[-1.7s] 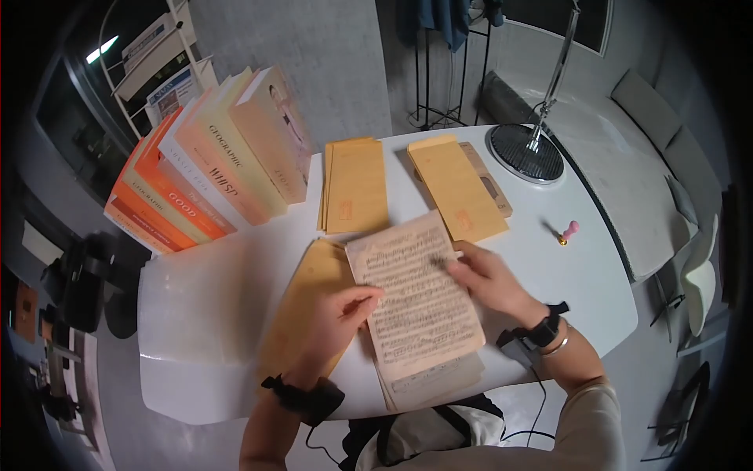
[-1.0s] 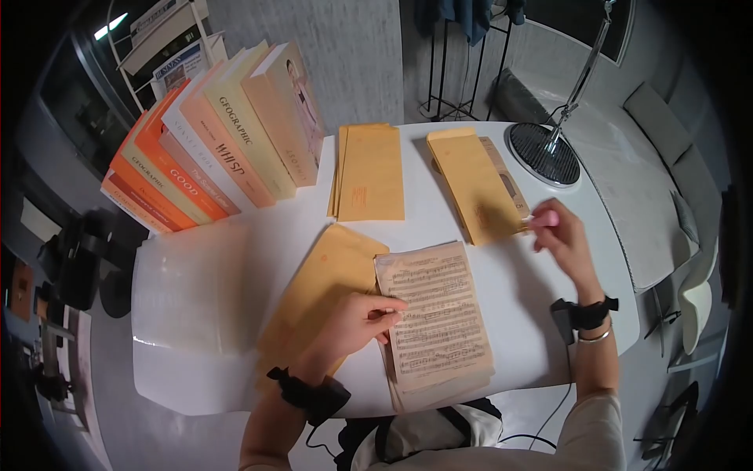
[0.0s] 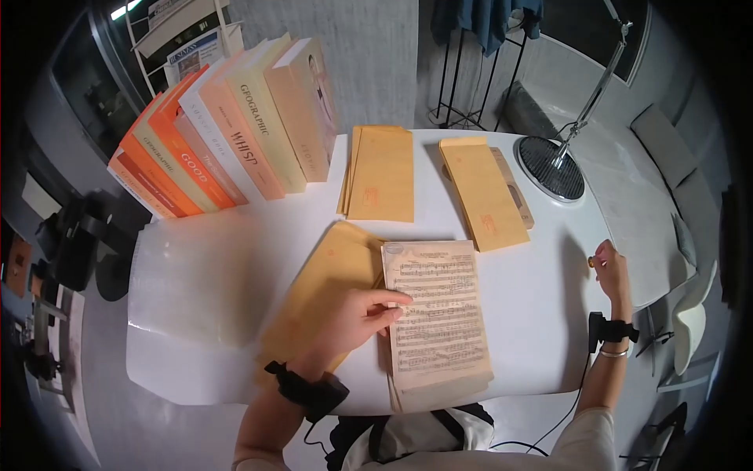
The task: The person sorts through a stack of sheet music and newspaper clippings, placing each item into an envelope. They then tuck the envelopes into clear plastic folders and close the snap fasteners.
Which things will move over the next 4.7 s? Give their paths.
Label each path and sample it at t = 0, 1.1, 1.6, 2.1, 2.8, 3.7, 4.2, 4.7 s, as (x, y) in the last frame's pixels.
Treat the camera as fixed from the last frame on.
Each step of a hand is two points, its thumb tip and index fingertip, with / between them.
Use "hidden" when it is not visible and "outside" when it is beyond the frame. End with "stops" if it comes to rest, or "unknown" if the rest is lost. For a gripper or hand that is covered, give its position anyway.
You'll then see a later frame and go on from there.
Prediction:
densely printed sheet music bunch: (435, 313) (445, 325) (456, 302) (494, 247) (487, 298) hidden hidden hidden
manila envelope: (319, 294) (319, 294) (335, 307) (370, 293) (375, 308) (412, 315) (439, 337) (433, 357)
left hand: (399, 312)/(409, 303) (389, 305)/(410, 306) (361, 302)/(324, 241) (386, 325)/(383, 250) (400, 337)/(418, 275) (450, 343)/(457, 270) (449, 286)/(445, 269) (452, 290)/(449, 293)
right hand: (596, 258)/(599, 254) (497, 281)/(468, 266) (488, 289)/(483, 266) (538, 247)/(533, 235) (521, 269)/(514, 262) (480, 311)/(468, 293) (484, 290)/(476, 270) (469, 297)/(467, 299)

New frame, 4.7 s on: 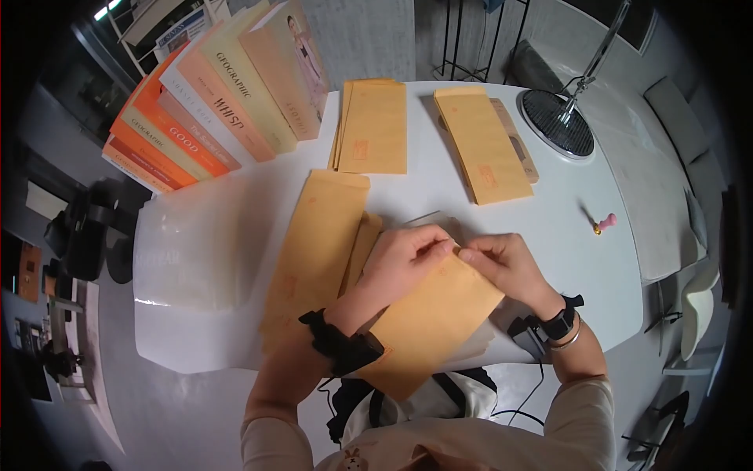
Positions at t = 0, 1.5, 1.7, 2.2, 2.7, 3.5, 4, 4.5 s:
manila envelope: (426, 318) (409, 299) (398, 310) (386, 200) (372, 125) stops
Horace Greeley's March sheet music bunch: (476, 341) (476, 341) (476, 341) (476, 341) (476, 341) (419, 303) (414, 295) (414, 250)
left hand: (444, 244)/(442, 248) (396, 286)/(406, 263) (391, 287)/(403, 265) (358, 190)/(363, 158) (342, 145)/(331, 122) (386, 335)/(365, 259) (379, 265)/(357, 214) (372, 228)/(376, 221)
right hand: (463, 253)/(462, 255) (452, 224)/(448, 214) (423, 246)/(413, 231) (604, 218)/(603, 215) (611, 209)/(619, 197) (437, 268)/(429, 218) (452, 221)/(453, 209) (456, 200)/(446, 195)

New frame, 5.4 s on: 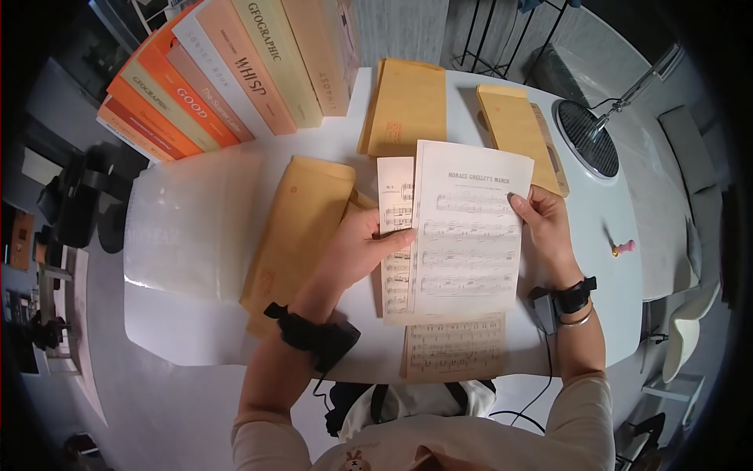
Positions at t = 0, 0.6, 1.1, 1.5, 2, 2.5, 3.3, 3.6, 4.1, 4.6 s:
Horace Greeley's March sheet music bunch: (469, 230) (468, 239) (453, 232) (441, 242) (447, 264) (458, 216) (502, 175) (501, 183) (499, 186) (482, 202)
manila envelope: (296, 233) (296, 233) (296, 233) (296, 233) (296, 233) (304, 245) (352, 226) (355, 227) (359, 225) (365, 246)
left hand: (412, 234)/(415, 221) (412, 240)/(419, 218) (421, 234)/(423, 214) (424, 241)/(426, 223) (399, 244)/(415, 242) (333, 253)/(287, 187) (391, 274)/(386, 187) (392, 275)/(390, 188) (396, 268)/(391, 181) (401, 290)/(414, 208)
right hand: (512, 200)/(504, 198) (508, 199)/(495, 198) (499, 209)/(507, 176) (475, 242)/(467, 204) (484, 239)/(462, 221) (479, 235)/(473, 224) (525, 203)/(514, 191) (528, 201)/(519, 189) (529, 208)/(522, 184) (512, 211)/(501, 194)

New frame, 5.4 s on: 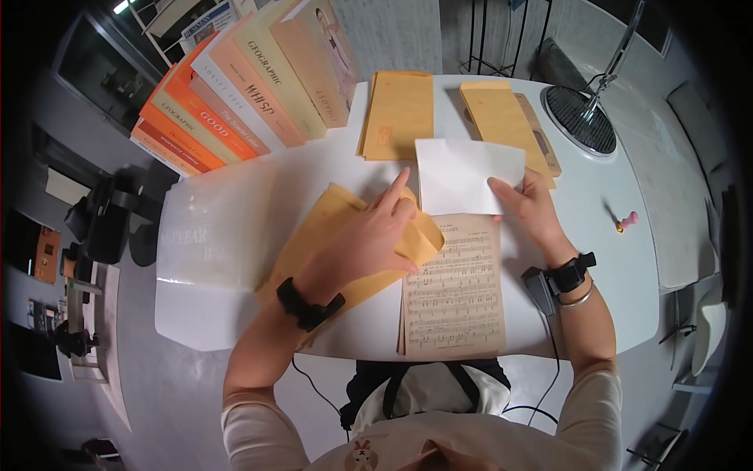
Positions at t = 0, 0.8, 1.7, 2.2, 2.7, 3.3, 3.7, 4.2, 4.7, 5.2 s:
Horace Greeley's March sheet music bunch: (469, 178) (464, 228) hidden hidden hidden hidden hidden hidden hidden hidden
manila envelope: (367, 259) (365, 270) (405, 249) (424, 289) (436, 300) (426, 289) (432, 283) (434, 276) (434, 286) (431, 225)
left hand: (411, 269)/(411, 217) (410, 290)/(411, 209) (443, 231)/(416, 153) (412, 218)/(426, 212) (432, 224)/(437, 221) (418, 217)/(414, 206) (416, 246)/(419, 231) (412, 252)/(417, 236) (414, 248)/(411, 242) (397, 203)/(402, 187)
right hand: (493, 183)/(486, 175) (480, 227)/(472, 219) (460, 213)/(458, 177) (454, 217)/(448, 213) (445, 229)/(447, 223) (464, 222)/(471, 231) (477, 219)/(482, 212) (616, 213)/(618, 208) (424, 215)/(416, 211) (624, 211)/(621, 203)

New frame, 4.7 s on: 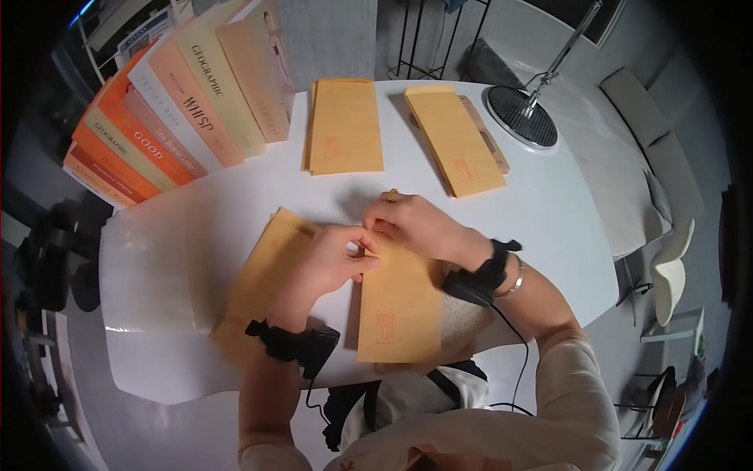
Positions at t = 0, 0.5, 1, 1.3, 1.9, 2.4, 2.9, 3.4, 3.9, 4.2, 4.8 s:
manila envelope: (401, 297) (391, 236) (366, 126) stops
Lullaby sheet music bunch: (461, 324) (461, 324) (461, 324) (440, 285) (414, 274) (402, 271) (397, 259) (335, 198) (378, 260) (381, 256) (395, 260)
Piano Forte sheet music: hidden hidden hidden hidden hidden hidden (462, 225) (431, 260) (452, 261) (432, 279) (432, 279)
left hand: (378, 262)/(373, 256) (359, 218)/(361, 200) (316, 117)/(310, 105) (395, 265)/(383, 224) (363, 237)/(366, 226) (355, 240)/(356, 223) (341, 234)/(341, 219) (245, 205)/(250, 184) (315, 231)/(319, 220) (317, 230)/(321, 214) (338, 227)/(340, 213)
right hand: (384, 227)/(376, 224) (574, 197)/(569, 190) (575, 206)/(580, 184) (584, 191)/(590, 175) (445, 218)/(437, 216) (443, 203)/(444, 213) (460, 186)/(455, 195) (459, 189)/(454, 192) (459, 190)/(453, 192) (455, 203)/(445, 193) (435, 232)/(428, 230)

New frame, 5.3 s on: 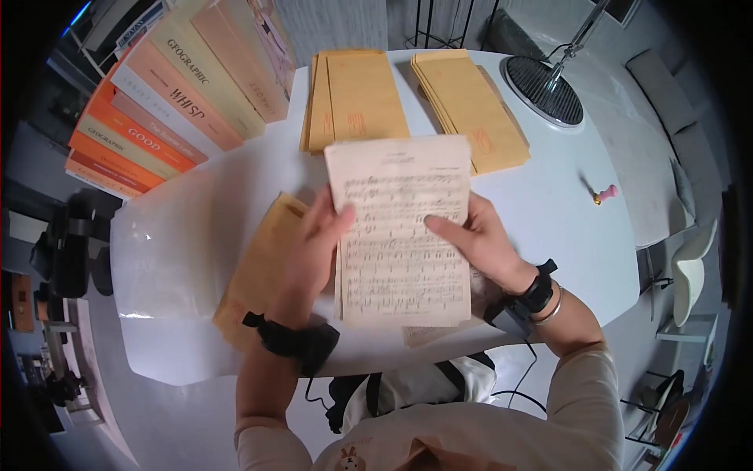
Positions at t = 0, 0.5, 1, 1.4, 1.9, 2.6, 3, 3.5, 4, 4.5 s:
Lullaby sheet music bunch: (402, 232) (400, 253) (404, 211) (428, 189) (426, 187) (434, 249) (436, 230) hidden hidden hidden
manila envelope: (261, 268) (261, 268) (261, 268) (261, 268) (284, 268) (312, 294) (331, 275) (373, 265) (391, 293) (393, 292)
left hand: (353, 205)/(358, 180) (361, 228)/(360, 231) (329, 196)/(350, 180) (372, 235)/(345, 177) (321, 279)/(279, 211) (369, 314)/(347, 234) (399, 297)/(373, 209) (415, 254)/(379, 174) (387, 213)/(394, 213) (384, 213)/(381, 199)
right hand: (429, 226)/(419, 200) (445, 229)/(420, 188) (440, 208)/(433, 195) (452, 203)/(445, 195) (451, 199)/(442, 190) (449, 240)/(438, 230) (452, 218)/(451, 219) (434, 229)/(428, 185) (433, 219)/(423, 210) (437, 229)/(442, 240)

